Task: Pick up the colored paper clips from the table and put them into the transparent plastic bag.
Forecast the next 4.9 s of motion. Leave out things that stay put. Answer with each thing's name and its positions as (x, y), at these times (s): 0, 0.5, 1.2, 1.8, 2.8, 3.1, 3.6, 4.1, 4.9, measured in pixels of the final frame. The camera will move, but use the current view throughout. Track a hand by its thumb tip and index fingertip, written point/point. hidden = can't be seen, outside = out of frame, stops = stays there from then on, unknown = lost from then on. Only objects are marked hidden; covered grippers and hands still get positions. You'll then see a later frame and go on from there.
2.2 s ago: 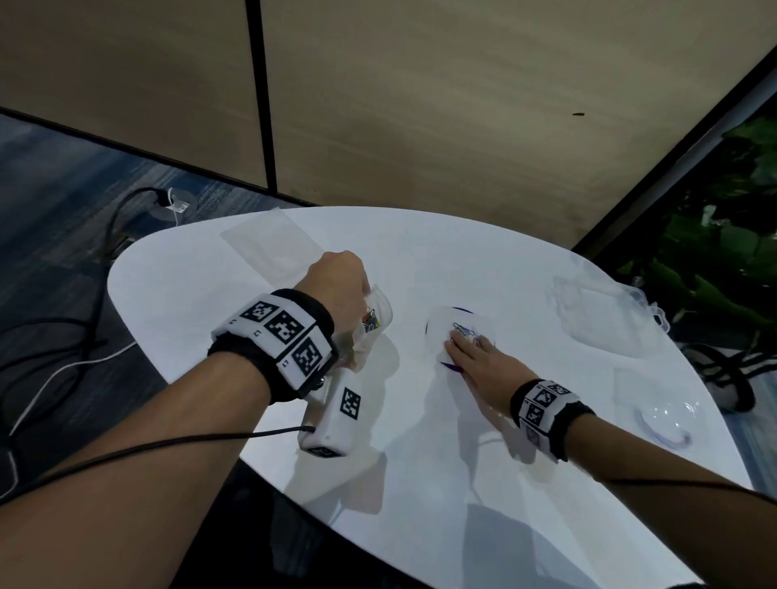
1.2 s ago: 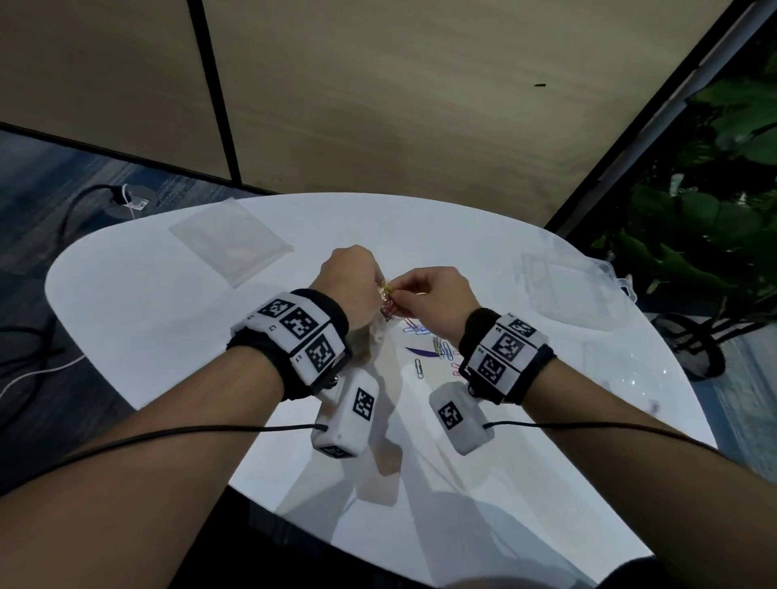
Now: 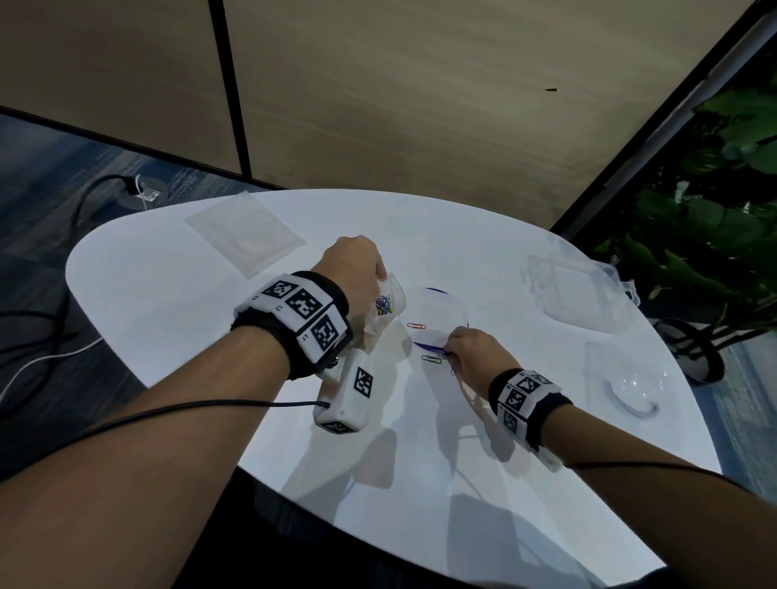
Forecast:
right hand: (452, 352)/(451, 362) (427, 291)/(424, 289) (417, 339)/(421, 310) (481, 395)/(453, 361) (390, 305)/(387, 298) (443, 318)/(432, 312) (472, 421)/(448, 389) (457, 384)/(446, 380) (386, 308)/(384, 301)

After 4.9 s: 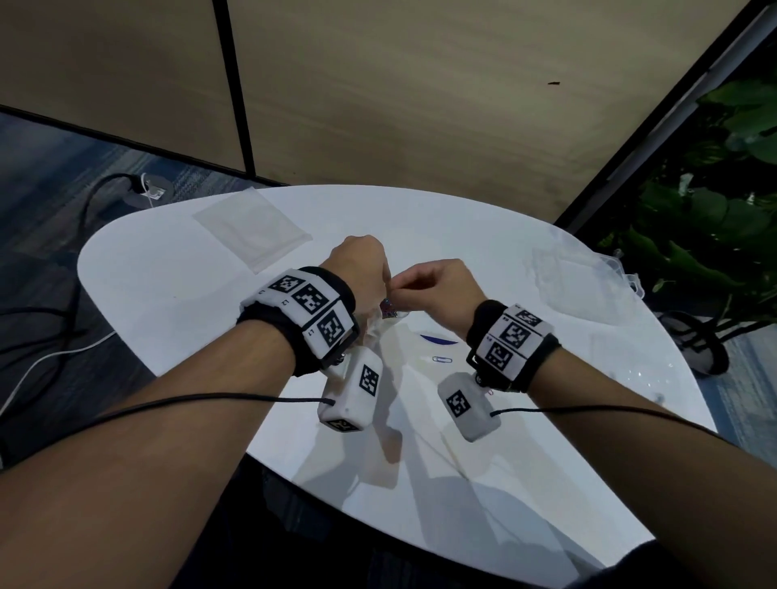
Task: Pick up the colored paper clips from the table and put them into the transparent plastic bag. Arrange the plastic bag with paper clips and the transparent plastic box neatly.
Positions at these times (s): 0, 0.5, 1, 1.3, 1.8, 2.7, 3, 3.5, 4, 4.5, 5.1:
clear bag of paper clips: (382, 316) (384, 307) (383, 308) (383, 309) (383, 310) (383, 330) (393, 342) (388, 336) (391, 302) stops
empty clear plastic bag: (251, 228) (251, 228) (251, 228) (251, 228) (251, 228) (251, 228) (251, 228) (251, 228) (251, 228) (282, 242) (500, 287)
transparent plastic box: (583, 285) (583, 285) (583, 285) (583, 285) (583, 285) (583, 285) (583, 285) (583, 285) (583, 285) (586, 290) (504, 352)
left hand: (377, 278)/(390, 280) (368, 279)/(374, 274) (366, 276)/(378, 279) (365, 277)/(380, 277) (368, 276)/(383, 276) (378, 310)/(395, 285) (393, 313)/(376, 324) (368, 293)/(363, 304) (320, 273)/(327, 273) (283, 269)/(297, 267) (451, 300)/(492, 284)
right hand: (394, 300)/(392, 293) (486, 392)/(487, 384) (433, 366)/(435, 364) (443, 363)/(440, 366) (448, 348)/(445, 348) (410, 314)/(405, 315) (411, 306)/(400, 295) (392, 293)/(393, 293) (479, 293)/(486, 273) (560, 320)/(556, 304) (524, 355)/(501, 347)

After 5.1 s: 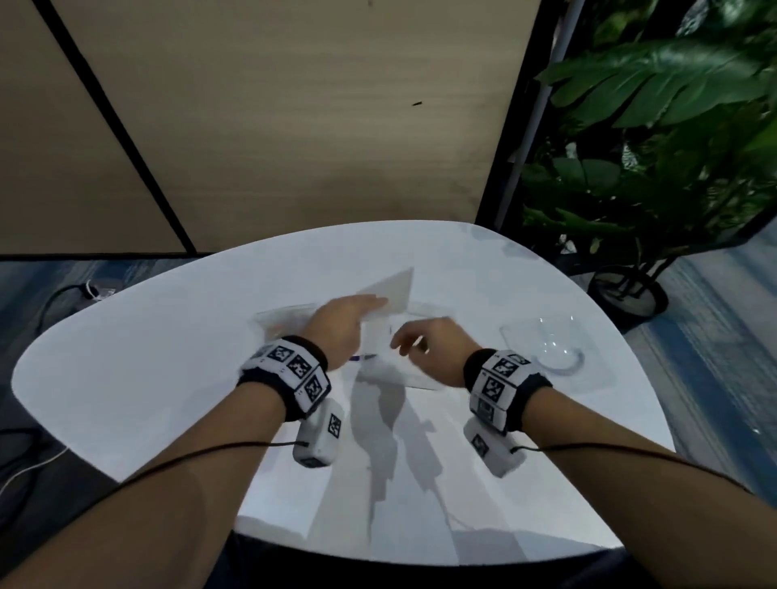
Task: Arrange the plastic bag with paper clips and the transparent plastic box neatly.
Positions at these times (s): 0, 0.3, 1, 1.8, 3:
clear domed box lid: (557, 350) (537, 351) (543, 318) (410, 330) (405, 336)
left hand: (341, 320)/(378, 295) (389, 356)/(416, 351) (398, 342)/(426, 304) (362, 326)/(363, 317) (366, 348)/(364, 340)
right hand: (414, 350)/(393, 349) (520, 350)/(563, 324) (560, 316)/(593, 297) (443, 349)/(453, 312) (452, 334)/(454, 338)

